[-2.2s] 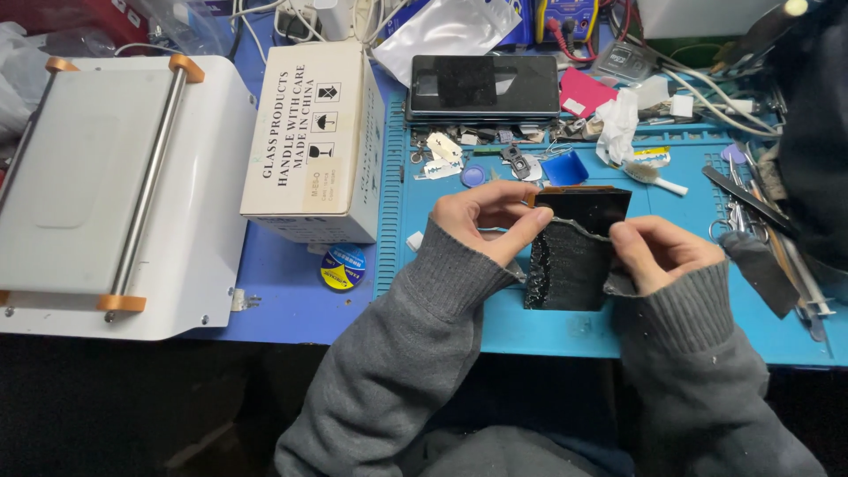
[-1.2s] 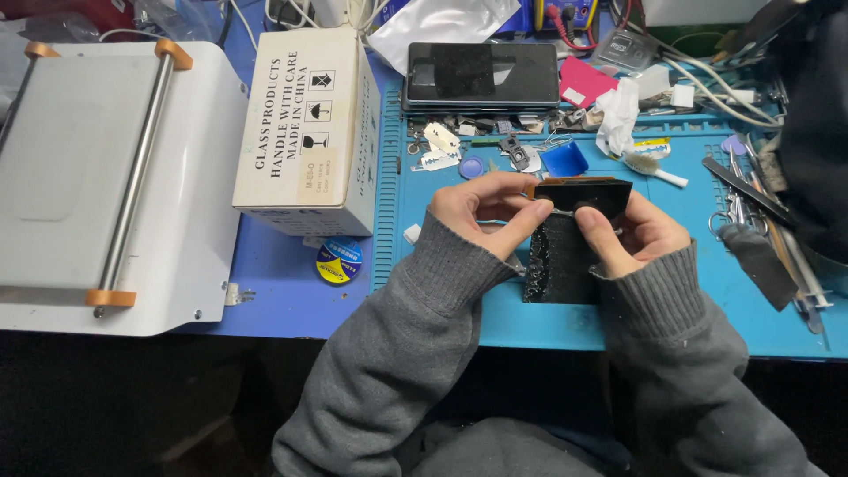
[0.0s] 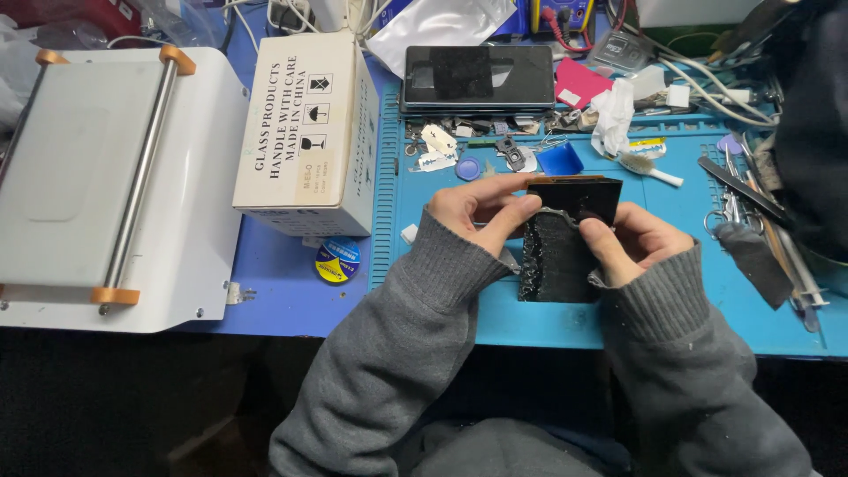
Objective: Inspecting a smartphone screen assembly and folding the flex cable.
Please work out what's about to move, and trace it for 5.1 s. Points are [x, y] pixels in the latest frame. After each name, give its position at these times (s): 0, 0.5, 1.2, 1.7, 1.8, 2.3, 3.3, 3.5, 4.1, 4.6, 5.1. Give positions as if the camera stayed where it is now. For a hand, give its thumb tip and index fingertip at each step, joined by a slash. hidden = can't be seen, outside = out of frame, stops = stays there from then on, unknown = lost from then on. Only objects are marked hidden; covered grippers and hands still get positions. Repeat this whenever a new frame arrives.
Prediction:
left hand: [536, 202]/[539, 181] [583, 213]/[548, 172] [578, 213]/[552, 206] [579, 212]/[559, 213] [574, 212]/[558, 213] [576, 218]/[560, 205] [564, 213]/[545, 176] [583, 218]/[552, 198] [564, 230]/[563, 201] [568, 220]/[564, 199] [571, 223]/[548, 191]
right hand: [587, 223]/[585, 217] [577, 224]/[578, 229] [579, 220]/[580, 227] [574, 223]/[576, 234] [575, 225]/[580, 239] [586, 222]/[588, 235] [588, 225]/[590, 235] [582, 225]/[585, 234] [589, 228]/[597, 241] [586, 228]/[597, 244] [585, 226]/[588, 237]

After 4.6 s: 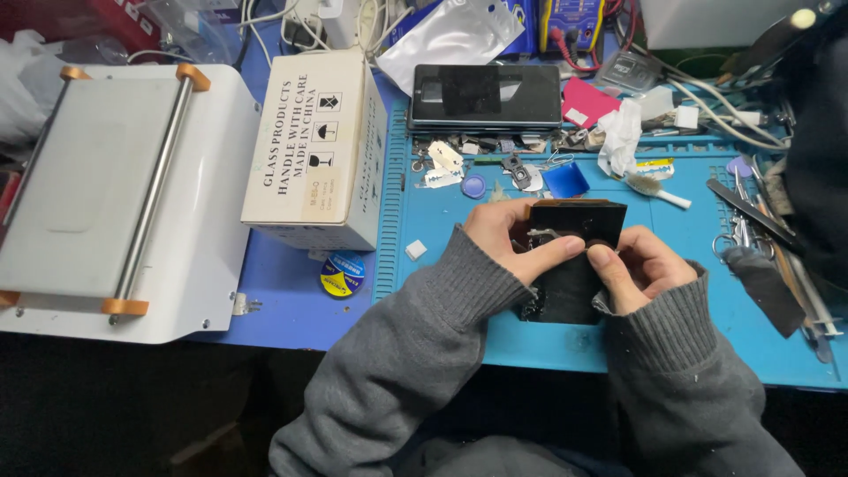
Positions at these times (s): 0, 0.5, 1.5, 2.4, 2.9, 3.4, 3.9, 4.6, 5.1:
left hand: [579, 241]/[575, 219] [582, 245]/[558, 211] [564, 242]/[548, 226] [552, 239]/[543, 239] [566, 229]/[529, 235] [542, 235]/[533, 241] [568, 228]/[528, 238] [542, 230]/[530, 242] [566, 231]/[541, 223]

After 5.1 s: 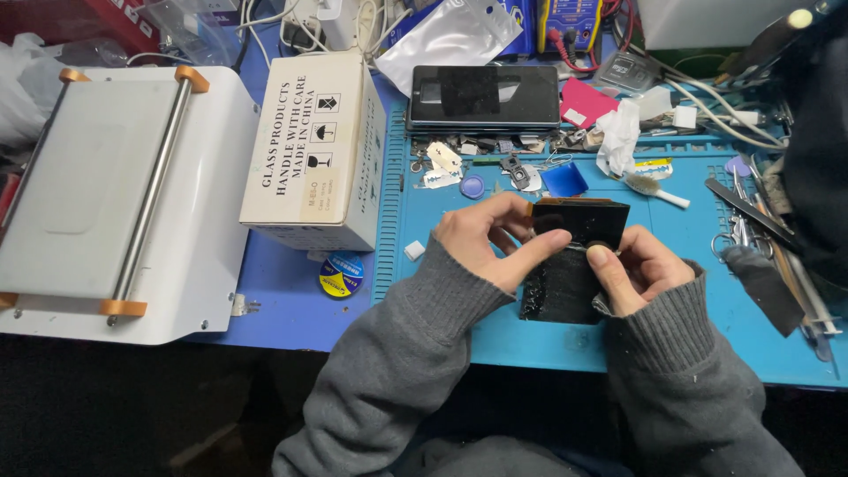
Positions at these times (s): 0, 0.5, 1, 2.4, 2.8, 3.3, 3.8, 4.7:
left hand: [560, 233]/[535, 226] [538, 226]/[527, 238] [553, 237]/[532, 220] [537, 231]/[530, 243] [531, 231]/[515, 253] [541, 252]/[524, 248] [561, 222]/[527, 235] [552, 214]/[531, 229]

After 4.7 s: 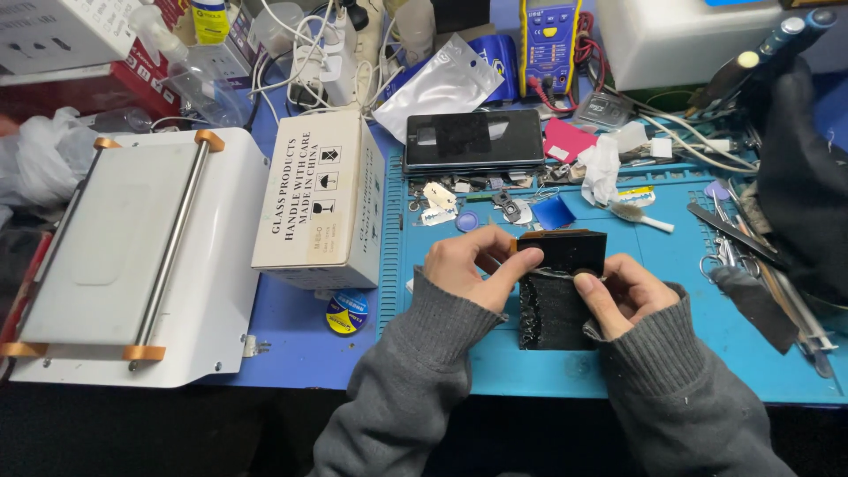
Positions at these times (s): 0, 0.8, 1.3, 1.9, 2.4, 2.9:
left hand: [535, 247]/[518, 262] [529, 248]/[516, 257] [549, 255]/[519, 247] [501, 245]/[508, 261] [509, 240]/[516, 250] [509, 262]/[513, 269]

